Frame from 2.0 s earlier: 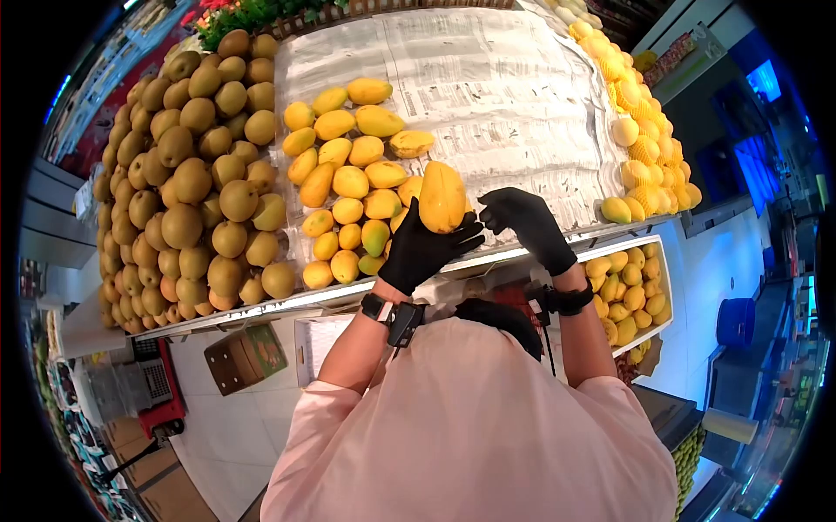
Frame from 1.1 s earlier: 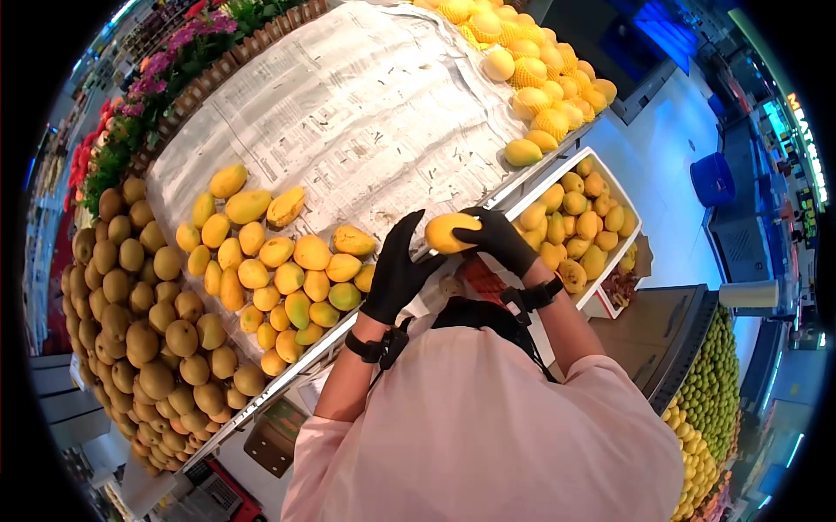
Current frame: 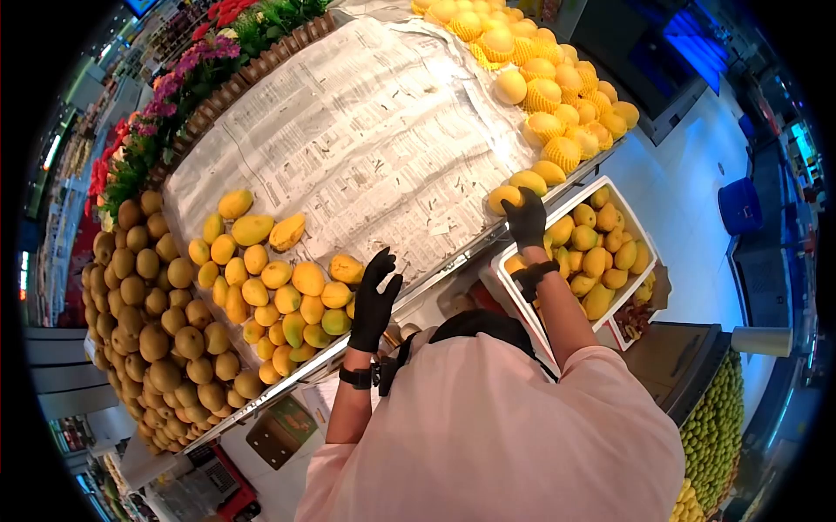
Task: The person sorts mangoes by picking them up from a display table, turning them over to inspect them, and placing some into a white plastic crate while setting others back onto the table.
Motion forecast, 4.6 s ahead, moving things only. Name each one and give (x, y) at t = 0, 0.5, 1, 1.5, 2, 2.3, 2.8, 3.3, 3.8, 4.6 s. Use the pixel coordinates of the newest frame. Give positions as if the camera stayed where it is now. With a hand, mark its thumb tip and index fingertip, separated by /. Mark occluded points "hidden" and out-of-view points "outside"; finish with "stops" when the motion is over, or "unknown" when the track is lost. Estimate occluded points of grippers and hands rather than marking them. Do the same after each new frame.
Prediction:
left hand: (401, 277)/(388, 250) (386, 281)/(374, 256) (339, 281)/(348, 294) (309, 315)/(313, 315) (287, 338)/(300, 340) (283, 348)/(297, 349) (274, 358)/(288, 359) (271, 361)/(286, 362) (271, 362)/(286, 363) (330, 335)/(300, 299)
right hand: (505, 202)/(519, 189) (508, 204)/(522, 193) (520, 224)/(518, 235) (455, 245)/(447, 242) (379, 271)/(374, 257) (360, 284)/(350, 251) (359, 270)/(352, 244) (341, 285)/(339, 258) (351, 264)/(353, 258) (354, 305)/(342, 273)

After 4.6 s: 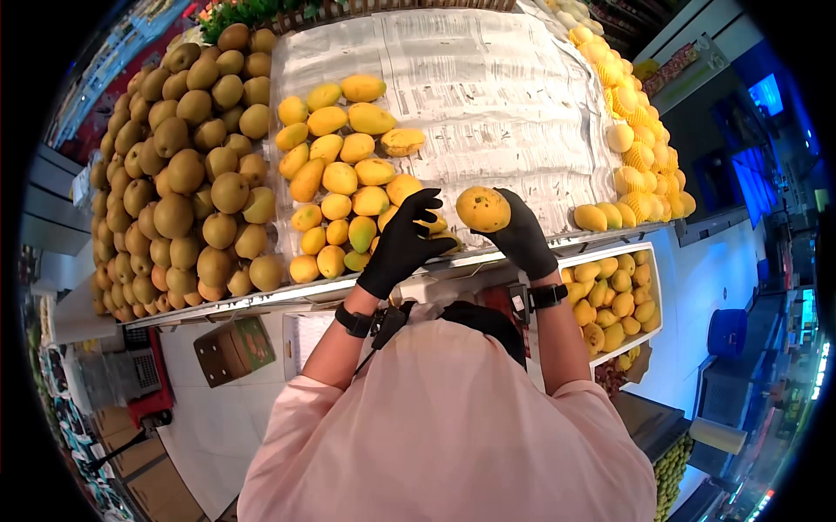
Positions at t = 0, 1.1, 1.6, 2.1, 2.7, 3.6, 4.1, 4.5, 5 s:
yellow mango with dark spots: (483, 209) (466, 231) (469, 223) (529, 230) (573, 216) stops
left hand: (449, 244)/(438, 195) (443, 252)/(452, 217) (447, 223)/(465, 225) (513, 238)/(508, 217) (504, 212)/(506, 203) (474, 215)/(473, 221) (374, 204)/(374, 222) (373, 239)/(374, 243) (348, 234)/(363, 242)
right hand: (480, 229)/(485, 195) (484, 227)/(467, 210) (502, 243)/(503, 205) (538, 243)/(542, 218) (570, 217)/(584, 216) (590, 220)/(593, 222) (516, 223)/(514, 224) (470, 212)/(469, 209) (409, 156)/(410, 137)

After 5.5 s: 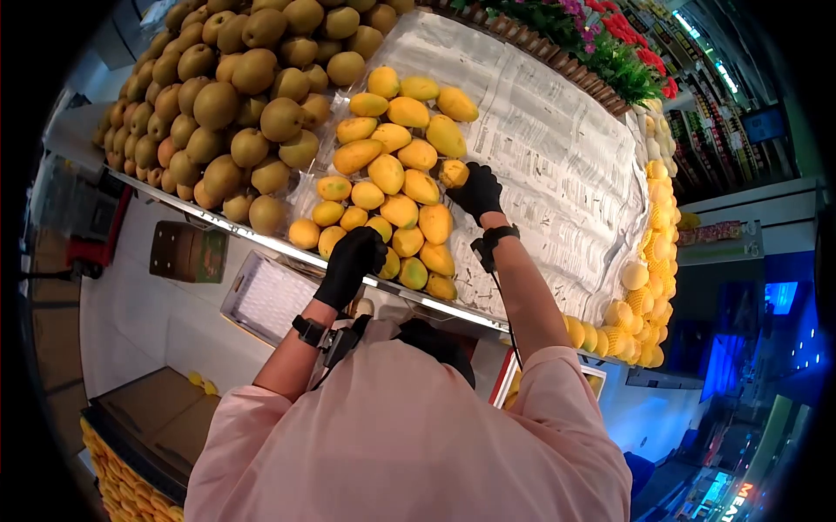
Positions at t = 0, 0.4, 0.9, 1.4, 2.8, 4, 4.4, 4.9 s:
yellow mango with dark streaks: (453, 174) (483, 193) (504, 246) (486, 246) (503, 311) (538, 319) stops
left hand: (366, 232)/(376, 241) (395, 226)/(402, 237) (460, 259)/(464, 232) (479, 273)/(477, 238) (478, 312)/(499, 269) (458, 285)/(470, 260) (456, 286)/(468, 262) (438, 265)/(442, 263)
right hand: (450, 191)/(467, 169) (485, 196)/(476, 193) (508, 258)/(497, 241) (492, 271)/(494, 253) (490, 318)/(510, 298) (540, 320)/(555, 323) (541, 326)/(556, 331) (555, 345)/(550, 346)

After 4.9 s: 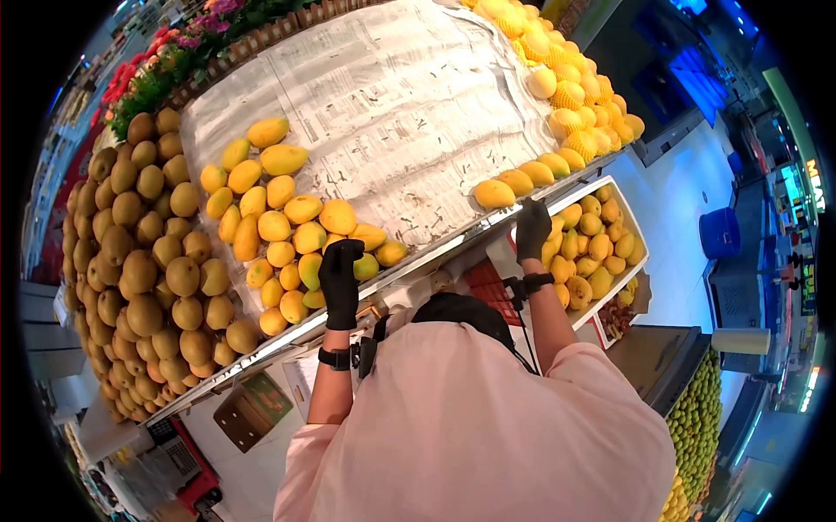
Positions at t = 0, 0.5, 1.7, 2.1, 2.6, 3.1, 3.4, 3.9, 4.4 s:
greenish-yellow mango: (283, 159) (283, 159) (283, 159) (277, 162) (276, 161) (288, 154) (294, 148) (302, 151) (359, 173)
left hand: (351, 248)/(354, 243) (307, 278)/(319, 289) (279, 300)/(304, 303) (275, 320)/(299, 319) (277, 319)/(300, 318) (278, 313)/(298, 316) (276, 321)/(297, 321) (272, 318)/(294, 322) (314, 258)/(313, 250)
right hand: (525, 200)/(524, 205) (484, 201)/(480, 191) (330, 175)/(322, 151) (294, 166)/(273, 146) (284, 167)/(269, 146) (283, 161)/(287, 153) (296, 138)/(295, 148) (308, 170)/(301, 156) (364, 201)/(359, 157)

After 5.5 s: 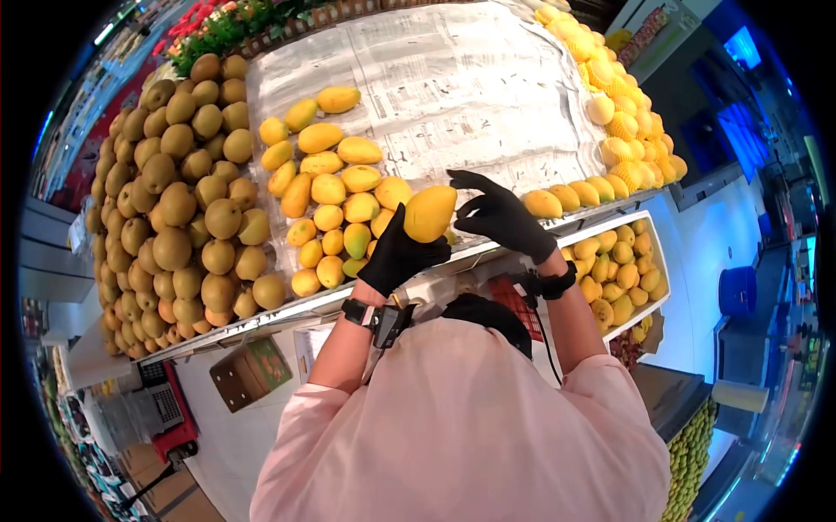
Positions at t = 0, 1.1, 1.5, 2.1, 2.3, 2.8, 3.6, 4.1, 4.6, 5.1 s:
greenish-yellow mango: (430, 213) (520, 207) stops
left hand: (448, 246)/(437, 217) (426, 233)/(440, 235) (417, 238)/(430, 233) (411, 241)/(425, 235) (405, 242)/(417, 243) (400, 244)/(404, 248) (366, 238)/(375, 249) (361, 256)/(357, 249) (338, 265)/(343, 258) (356, 257)/(353, 254)
right hand: (461, 224)/(453, 175) (514, 213)/(531, 195) (512, 213)/(528, 198) (540, 218)/(550, 210) (562, 216)/(563, 216) (539, 215)/(548, 213) (461, 154)/(461, 141) (367, 116)/(367, 87) (336, 113)/(336, 86) (352, 95)/(358, 100)

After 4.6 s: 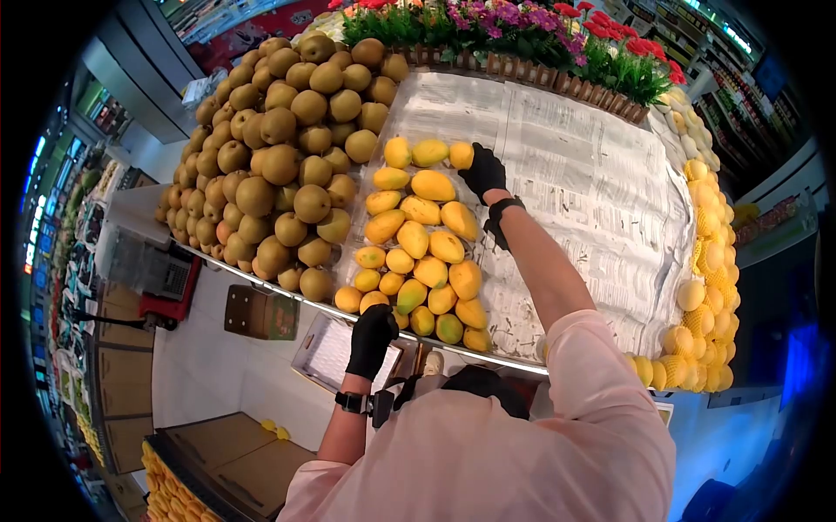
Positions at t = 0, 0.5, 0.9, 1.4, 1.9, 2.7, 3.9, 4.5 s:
plump yellow mango: (461, 155) (484, 170) (508, 215) (514, 306) (521, 339) (490, 314) (536, 375) (535, 326)
left hand: (381, 312)/(388, 309) (400, 313)/(400, 309) (421, 293)/(433, 284) (495, 306)/(501, 296) (502, 363)/(515, 310) (475, 327)/(494, 331) (528, 390)/(544, 362) (531, 348)/(538, 311)
right hand: (460, 172)/(474, 147) (483, 166)/(486, 171) (519, 226)/(515, 207) (504, 328)/(541, 293) (516, 364)/(545, 332) (511, 361)/(523, 334) (528, 383)/(549, 365) (521, 365)/(524, 351)

